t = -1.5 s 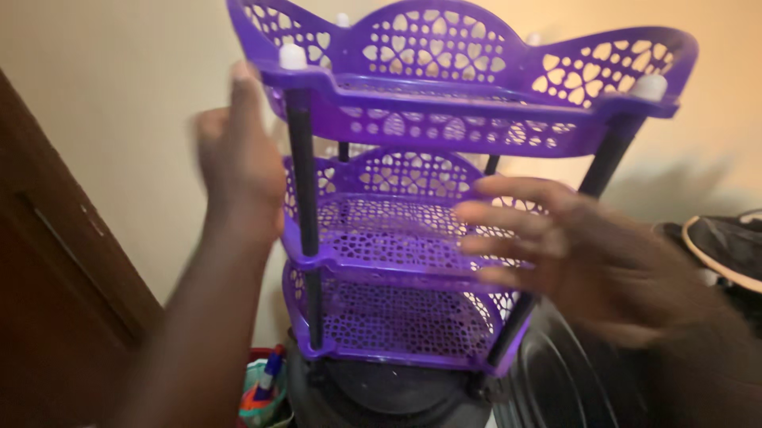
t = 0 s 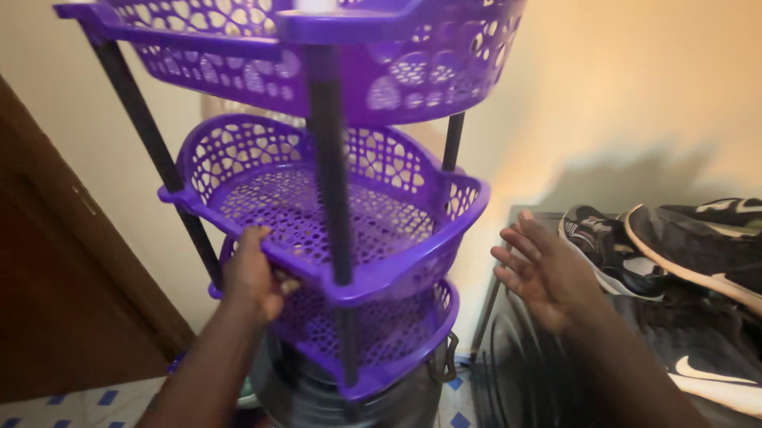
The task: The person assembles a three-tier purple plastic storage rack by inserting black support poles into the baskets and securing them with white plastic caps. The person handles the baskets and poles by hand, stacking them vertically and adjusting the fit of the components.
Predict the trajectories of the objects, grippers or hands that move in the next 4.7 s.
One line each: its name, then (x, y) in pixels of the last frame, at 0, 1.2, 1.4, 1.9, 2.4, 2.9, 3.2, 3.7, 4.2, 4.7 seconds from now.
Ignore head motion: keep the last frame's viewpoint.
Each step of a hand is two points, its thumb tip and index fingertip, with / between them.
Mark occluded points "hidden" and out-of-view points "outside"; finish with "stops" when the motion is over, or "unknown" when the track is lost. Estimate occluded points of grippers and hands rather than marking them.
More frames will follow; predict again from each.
purple three-tier plastic rack: (327, 208) (316, 210) (316, 210) (321, 217) (319, 223) (295, 219) (308, 226) (308, 223) (300, 227) (280, 243)
left hand: (266, 229)/(281, 238) (231, 221)/(258, 242) (229, 222)/(257, 241) (235, 216)/(263, 234) (188, 241)/(219, 256) (279, 350)/(292, 336) (306, 325)/(322, 311) (295, 308)/(313, 292) (221, 296)/(259, 281) (113, 298)/(195, 283)
right hand: (528, 220)/(515, 225) (453, 42)/(418, 52) (475, 14)/(413, 46) (473, 13)/(425, 46) (514, 36)/(457, 64) (416, 210)/(407, 210) (404, 233)/(409, 227) (401, 233)/(406, 228) (437, 230)/(422, 223) (440, 187)/(412, 228)

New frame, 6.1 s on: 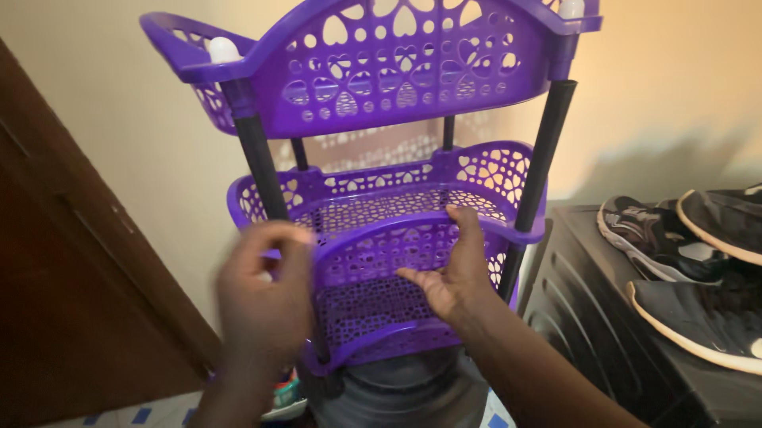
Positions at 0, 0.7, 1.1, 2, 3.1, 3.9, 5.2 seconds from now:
purple three-tier plastic rack: (387, 208) (381, 204) (379, 207) (380, 201) (396, 194) (404, 188) (375, 210)
black support pole: (449, 132) (446, 142) (447, 153) (451, 132) (487, 125) hidden (450, 149)
left hand: (302, 241)/(304, 240) (423, 196)/(419, 191) (438, 191)/(435, 186) (396, 227)/(404, 221) (534, 28)/(527, 1) (549, 101)/(550, 4) (398, 289)/(390, 287)
right hand: (452, 206)/(423, 211) (446, 215)/(438, 244) (442, 231)/(427, 270) (504, 250)/(519, 276) (522, 153)/(528, 131) (513, 159)/(518, 140) (494, 244)/(521, 217)

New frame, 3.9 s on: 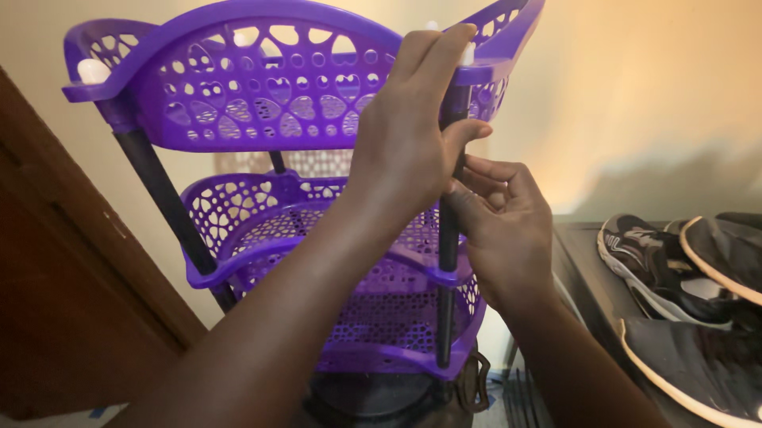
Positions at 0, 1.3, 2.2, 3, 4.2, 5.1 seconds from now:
purple three-tier plastic rack: (333, 214) (335, 227) (316, 241) (276, 242) (265, 241) (293, 240)
black support pole: hidden (413, 167) (378, 177) (304, 179) (286, 178) (340, 169)
left hand: (486, 126)/(470, 24) (336, 316)/(332, 312) (90, 45)/(157, 60) (151, 131)/(143, 97) (163, 142)/(106, 97) (198, 222)/(205, 222)
right hand: (455, 186)/(468, 164) (451, 270)/(489, 241) (339, 277)/(336, 309) (131, 183)/(169, 171) (158, 221)/(175, 211) (324, 272)/(349, 286)

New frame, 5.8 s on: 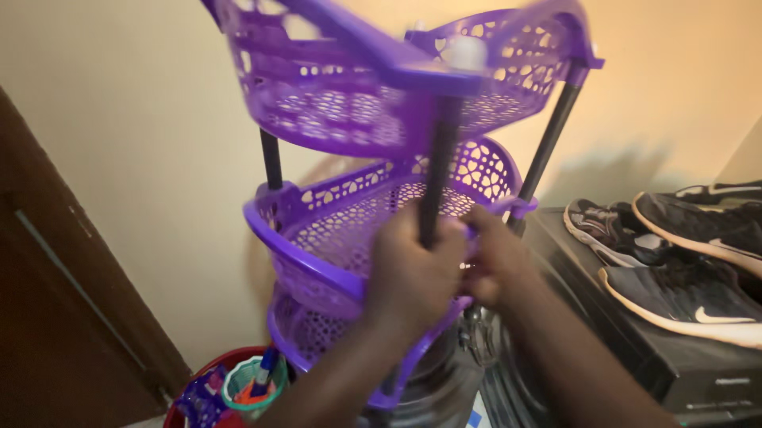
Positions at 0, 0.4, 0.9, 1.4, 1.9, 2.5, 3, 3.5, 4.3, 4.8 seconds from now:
purple three-tier plastic rack: (387, 214) (422, 244) (430, 246) (422, 235) (414, 209) (407, 178) (394, 178) (399, 182) (419, 171) (421, 162)
black support pole: hidden hidden (276, 107) (238, 91) (250, 107) (263, 139) (249, 146) (265, 156) (294, 137) (301, 135)
left hand: (455, 222)/(450, 229) (301, 206)/(311, 210) (311, 216)/(330, 233) (347, 272)/(350, 269) (405, 240)/(393, 228) (433, 214)/(399, 230) (421, 205)/(410, 214) (433, 211)/(423, 226) (571, 31)/(576, 15) (577, 47)/(574, 19)
right hand: (464, 211)/(449, 221) (515, 205)/(510, 219) (535, 123)/(525, 139) (583, 168)/(561, 185) (534, 307)/(528, 291) (501, 205)/(498, 202) (486, 198)/(487, 191) (491, 206)/(489, 205) (522, 109)/(505, 135) (544, 100)/(515, 138)

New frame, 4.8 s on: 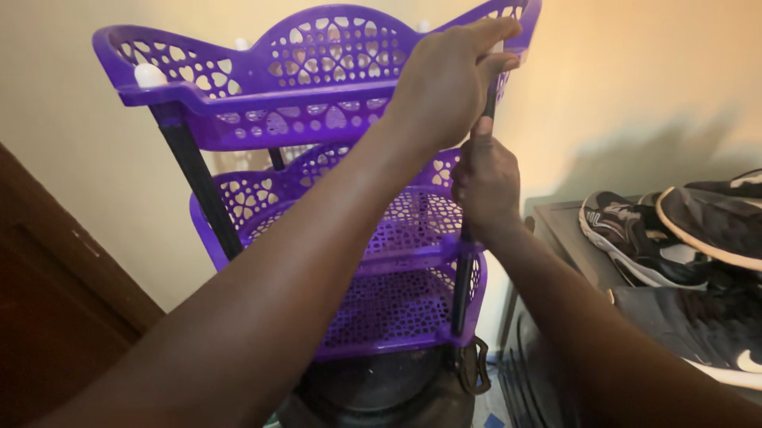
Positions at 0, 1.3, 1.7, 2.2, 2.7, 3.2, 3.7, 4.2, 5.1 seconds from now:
purple three-tier plastic rack: (339, 208) (344, 207) (346, 209) (357, 215) (363, 216) (360, 214) (358, 220) (352, 225) (317, 236)
black support pole: (202, 190) (207, 189) (203, 193) (202, 198) (208, 204) (204, 203) (205, 202) (214, 192) (213, 204)
left hand: (518, 54)/(514, 16) (478, 182)/(453, 188) (487, 193)/(468, 197) (490, 205)/(469, 210) (494, 208)/(472, 212) (490, 208)/(470, 211) (409, 209)/(413, 210) (218, 160)/(201, 160) (225, 150)/(227, 160)
right hand: (491, 119)/(466, 164) (478, 280)/(490, 279) (427, 266)/(441, 253) (437, 279)/(443, 288) (442, 284)/(455, 277) (434, 288)/(433, 295) (454, 337)/(441, 329) (147, 127)/(161, 78) (127, 100)/(123, 46)

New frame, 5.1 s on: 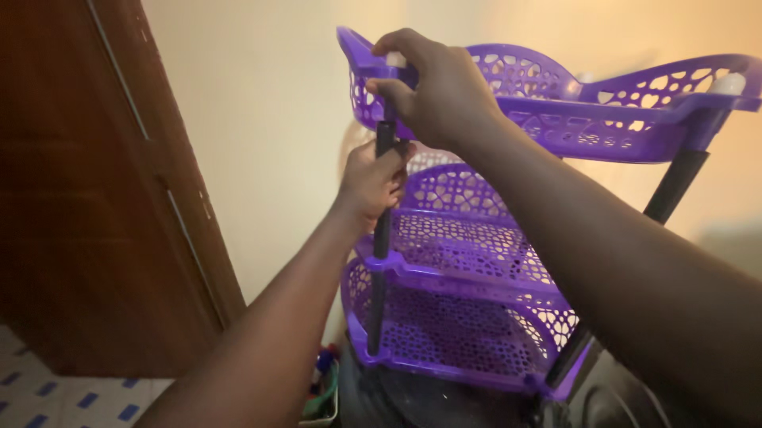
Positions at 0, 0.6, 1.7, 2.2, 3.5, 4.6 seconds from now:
black support pole: (383, 190) (379, 189) (379, 190) (379, 192) (378, 182) (507, 255)
left hand: (408, 145)/(405, 154) (400, 145)/(402, 159) (382, 146)/(396, 171) (357, 139)/(383, 151) (356, 196)/(354, 205) (426, 244)/(425, 241)
right hand: (366, 86)/(378, 43) (370, 87)/(373, 50) (379, 105)/(388, 136) (379, 132)/(373, 148) (364, 156)/(362, 166) (507, 194)/(497, 250)

